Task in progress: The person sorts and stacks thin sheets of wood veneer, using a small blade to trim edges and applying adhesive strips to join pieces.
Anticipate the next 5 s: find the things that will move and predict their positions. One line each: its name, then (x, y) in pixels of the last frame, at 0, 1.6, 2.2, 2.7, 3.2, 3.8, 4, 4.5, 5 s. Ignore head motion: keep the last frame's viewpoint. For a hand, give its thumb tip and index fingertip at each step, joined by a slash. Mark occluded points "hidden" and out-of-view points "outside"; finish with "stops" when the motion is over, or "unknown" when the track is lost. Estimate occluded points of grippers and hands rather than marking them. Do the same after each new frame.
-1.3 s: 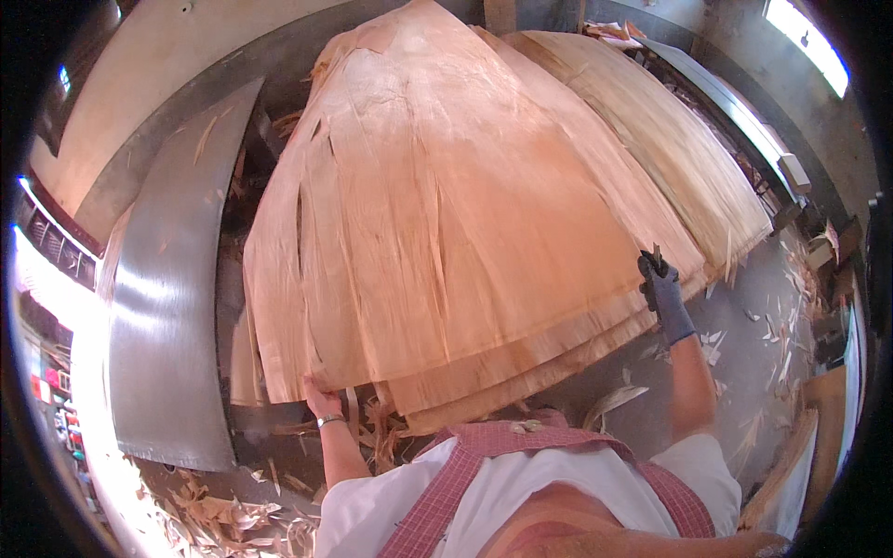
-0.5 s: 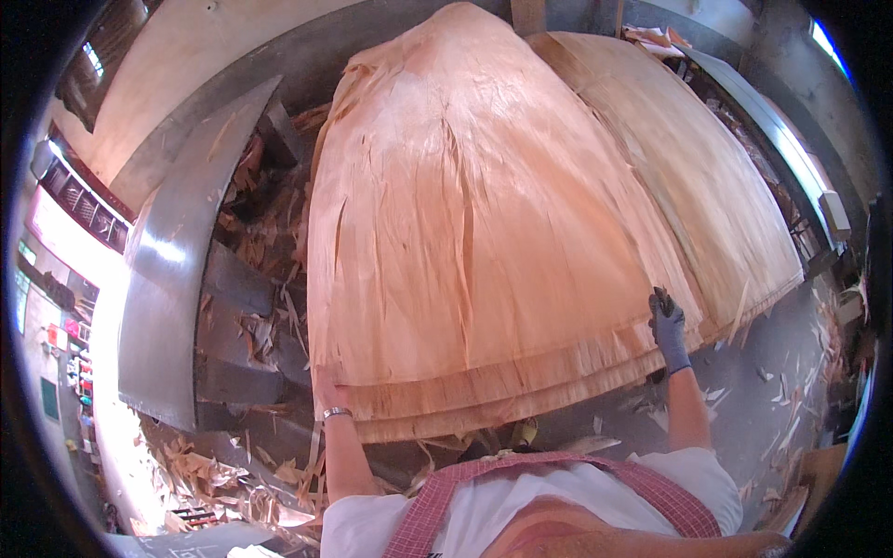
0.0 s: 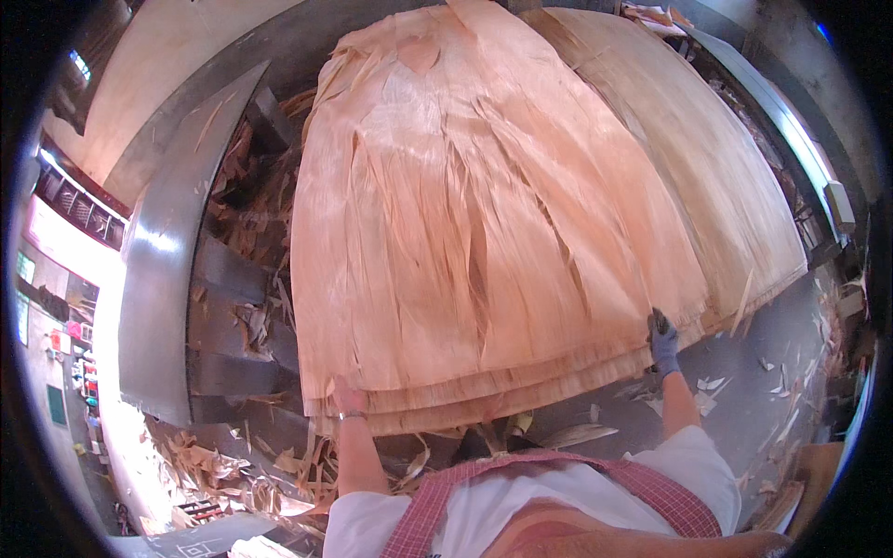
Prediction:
large pinkish wood veneer sheet: (467, 202) (446, 285) (490, 296) (492, 291) (484, 238) (481, 220) (489, 215) (477, 215) (487, 212)
long thin bamboo stick: hidden hidden hidden hidden (678, 365) (568, 196) (569, 170) (563, 158) (591, 169)
left hand: (339, 373)/(346, 366) (365, 399)/(367, 404) (441, 394)/(449, 396) (470, 392)/(472, 399) stops
right hand: (651, 322)/(655, 315) (647, 334)/(653, 322) (645, 334)/(651, 322) (645, 335)/(652, 322) (678, 396)/(683, 399) (607, 289)/(612, 299) (583, 244)/(588, 257) (585, 239)/(594, 248) (614, 248)/(622, 260)

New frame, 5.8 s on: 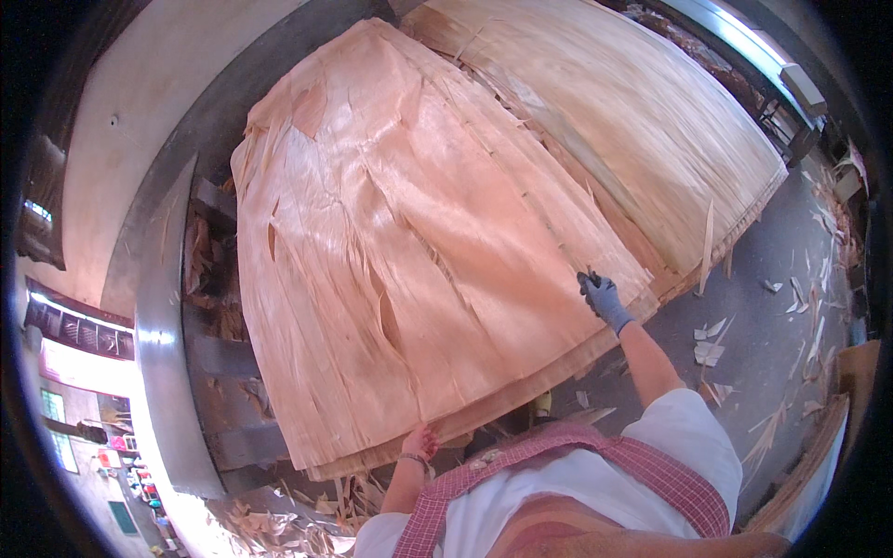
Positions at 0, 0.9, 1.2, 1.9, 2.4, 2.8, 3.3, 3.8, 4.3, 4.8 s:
large pinkish wood veneer sheet: (405, 237) (408, 239) (403, 235) (410, 231) (406, 233) (411, 238) (406, 237) (409, 237) (412, 235) (437, 241)
long thin bamboo stick: (523, 193) (458, 192) (478, 144) (469, 163) (527, 160) (511, 201) (503, 148) (503, 179) (506, 218) (439, 219)
small trimming blade: (592, 275) hidden hidden hidden hidden hidden hidden hidden hidden (571, 289)
left hand: (424, 417)/(431, 428) (427, 412)/(433, 420) (426, 414)/(432, 421) (427, 411)/(432, 418) (429, 414)/(434, 421) (429, 413)/(435, 421) (426, 412)/(430, 421) (427, 414)/(432, 423) (424, 416)/(431, 423) (494, 360)/(510, 364)
right hand: (585, 275)/(589, 290) (535, 272)/(548, 276) (538, 222)/(550, 229) (521, 258)/(532, 269) (598, 242)/(609, 248) (591, 296)/(600, 297) (563, 212)/(577, 216) (566, 259)/(576, 264) (570, 307)/(580, 310) (563, 304)/(572, 292)

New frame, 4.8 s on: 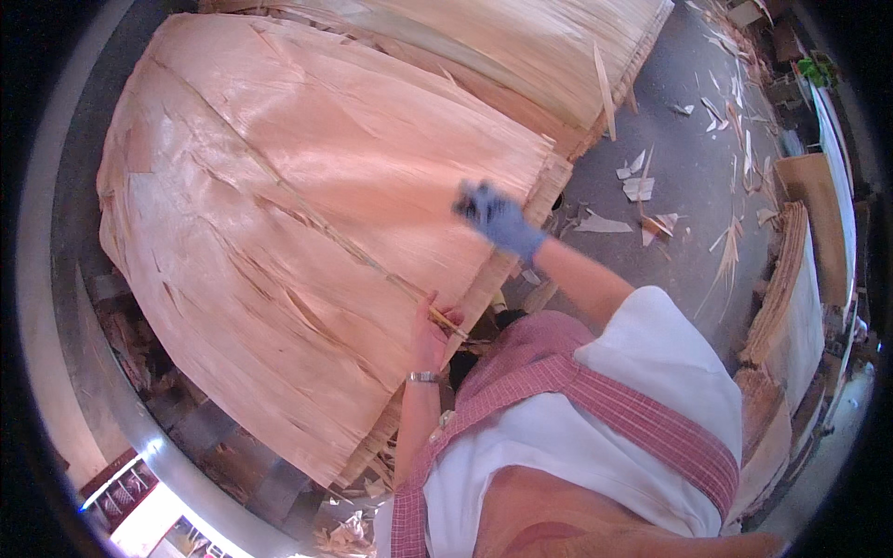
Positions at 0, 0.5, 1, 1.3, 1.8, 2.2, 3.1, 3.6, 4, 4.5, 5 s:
large pinkish wood veneer sheet: (300, 216) (318, 208) (302, 202) (301, 199) (305, 196) (289, 204) (257, 266) (240, 296) (258, 292) (260, 313) (307, 252)
long thin bamboo stick: (290, 193) (297, 197) (289, 202) (304, 185) (304, 182) (317, 171) (272, 153) (250, 209) (269, 223) (289, 327) (258, 306)
small trimming blade: (465, 195) (521, 136) (510, 142) (510, 136) (509, 135) (465, 154) (434, 274) (420, 303) (446, 286) (415, 354) (521, 193)
left hand: (420, 306)/(438, 300) (421, 309)/(431, 316) (431, 317)/(439, 331) (436, 303)/(449, 317) (434, 307)/(449, 318) (444, 286)/(454, 294) (358, 371)/(344, 351) (367, 409)/(346, 393) (367, 405)/(347, 390) (381, 374)/(393, 369) (374, 371)/(387, 381)
right hand: (463, 215)/(468, 198) (511, 148)/(523, 138) (504, 149)/(517, 141) (501, 145)/(513, 138) (504, 141)/(513, 136) (464, 165)/(470, 150) (432, 275)/(440, 262) (416, 308)/(427, 296) (439, 293)/(445, 283) (421, 356)/(421, 342) (514, 203)/(526, 189)

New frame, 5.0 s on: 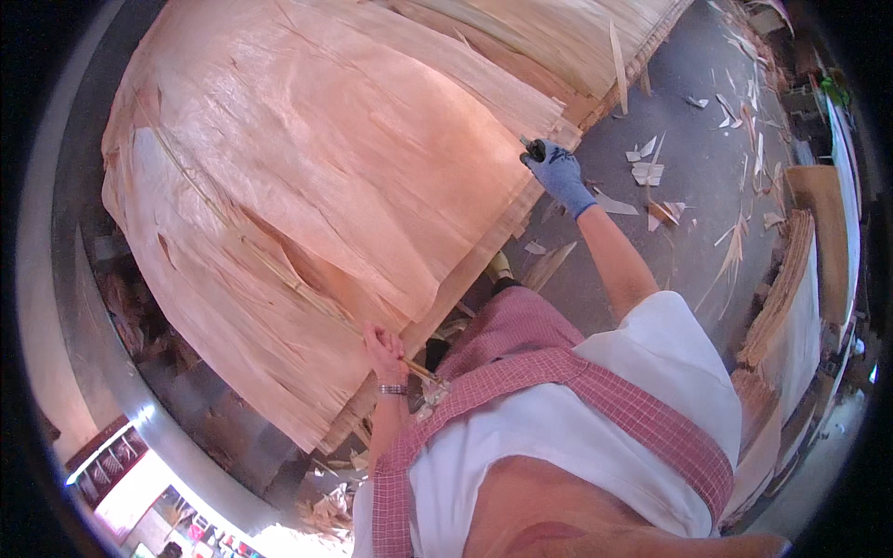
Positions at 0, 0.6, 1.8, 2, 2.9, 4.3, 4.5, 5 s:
large pinkish wood veneer sheet: (307, 188) (299, 153) (242, 236) (241, 234) (240, 246) (225, 333) (220, 349) (212, 331)
long thin bamboo stick: (251, 244) (303, 167) (240, 201) (243, 223) (225, 289) (247, 293) (247, 279) (212, 295)
small trimming blade: (532, 146) (536, 145) (426, 238) (435, 250) (406, 299) hidden hidden hidden
left hand: (367, 321)/(380, 332) (405, 253)/(420, 264) (362, 380)/(368, 375) (360, 381)/(366, 376) (354, 369)/(359, 365) (323, 400)/(305, 394) (324, 410)/(303, 402) (333, 409)/(311, 398)
right hand: (524, 155)/(537, 144) (529, 158)/(531, 147) (421, 252)/(426, 230) (429, 267)/(433, 245) (407, 314)/(407, 293) (387, 368)/(393, 365) (386, 357)/(398, 354) (346, 364)/(361, 360)

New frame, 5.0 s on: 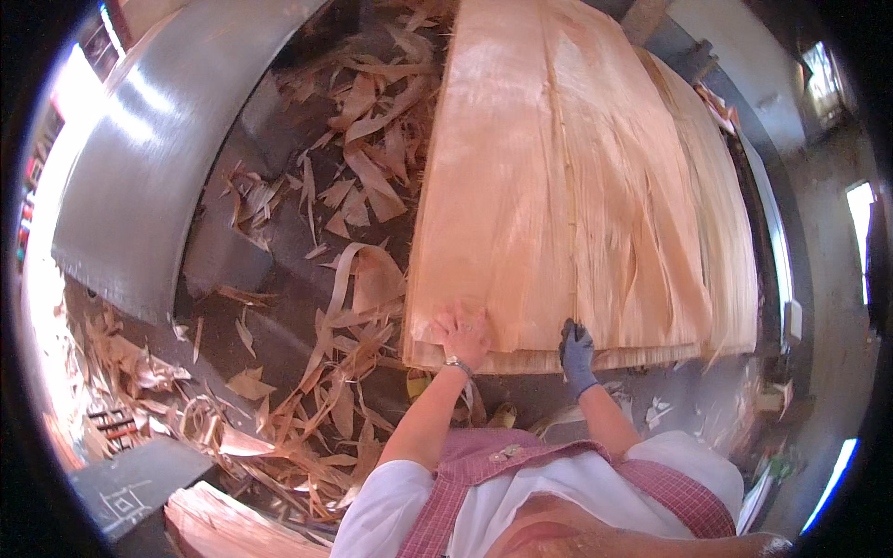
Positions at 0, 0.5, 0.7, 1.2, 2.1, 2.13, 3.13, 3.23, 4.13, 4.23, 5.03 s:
large pinkish wood veneer sheet: (558, 174) (552, 202) (542, 189) (571, 208) (581, 224) (579, 226) (586, 217) (584, 219) (588, 237) (568, 244) (552, 244)
long thin bamboo stick: (568, 167) (610, 219) (622, 231) (661, 271) (665, 245) (664, 244) (674, 228) (672, 227) (714, 278) (709, 350) (681, 352)
small trimming blade: hidden hidden hidden hidden (696, 325) (696, 325) (713, 307) (704, 303) (717, 317) (714, 318) (688, 316)
left hand: (489, 340)/(484, 310) (479, 343)/(473, 311) (466, 336)/(460, 306) (621, 353)/(628, 327) (655, 342)/(650, 351) (654, 342)/(649, 352) (663, 328)/(657, 329) (660, 340)/(656, 335) (699, 346)/(699, 347) (670, 350)/(671, 351) (604, 318)/(600, 317)
right hand: (571, 327)/(568, 337) (584, 373)/(586, 375) (598, 383)/(601, 383) (645, 399)/(645, 401) (694, 326)/(696, 326) (694, 325)/(695, 326) (711, 309)/(706, 302) (704, 306)/(697, 297) (711, 318)/(709, 324) (707, 319)/(704, 323) (679, 313)/(678, 322)

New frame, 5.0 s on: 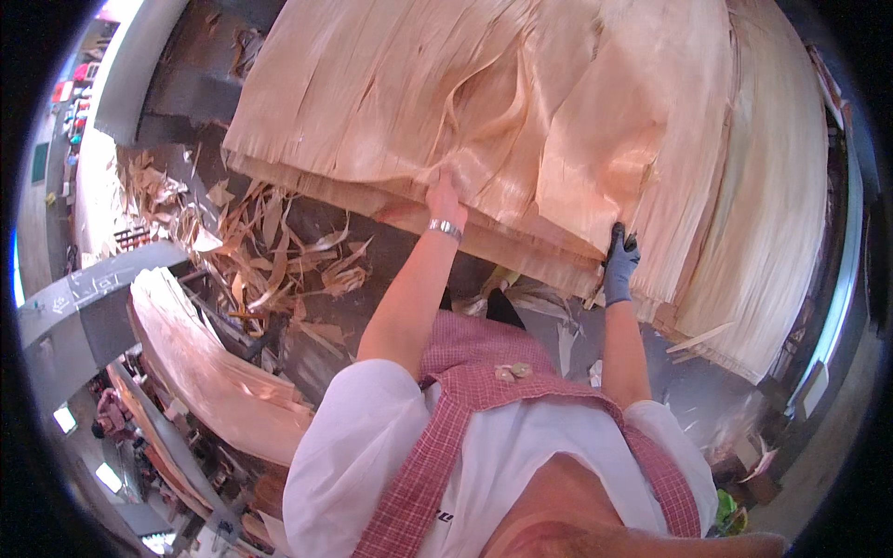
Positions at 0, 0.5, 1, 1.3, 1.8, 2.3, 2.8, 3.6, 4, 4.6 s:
large pinkish wood veneer sheet: (495, 91) (510, 74) (495, 67) (529, 51) (546, 40) (511, 13) stops
long thin bamboo stick: (596, 289) (585, 300) (568, 305) (599, 295) (698, 161) (693, 131) (591, 11) outside (441, 16) outside
small trimming blade: (632, 240) (604, 291) (583, 307) (590, 327) (630, 332) (617, 314) hidden hidden hidden hidden
left hand: (442, 167)/(445, 166) (503, 198)/(477, 186) (518, 202)/(505, 183) (524, 218)/(517, 193) (515, 219)/(508, 186) (425, 247)/(426, 223) (264, 290)/(263, 284) (204, 216)/(207, 213) (201, 178)/(205, 174) (188, 146)/(199, 139)
right hand: (617, 226)/(612, 241) (602, 279)/(586, 278) (578, 293)/(564, 301) (583, 318)/(581, 322) (626, 323)/(625, 325) (614, 295)/(596, 306) (530, 178)/(523, 190) (514, 40)/(502, 54) (354, 167)/(355, 182) (278, 153)/(282, 137)

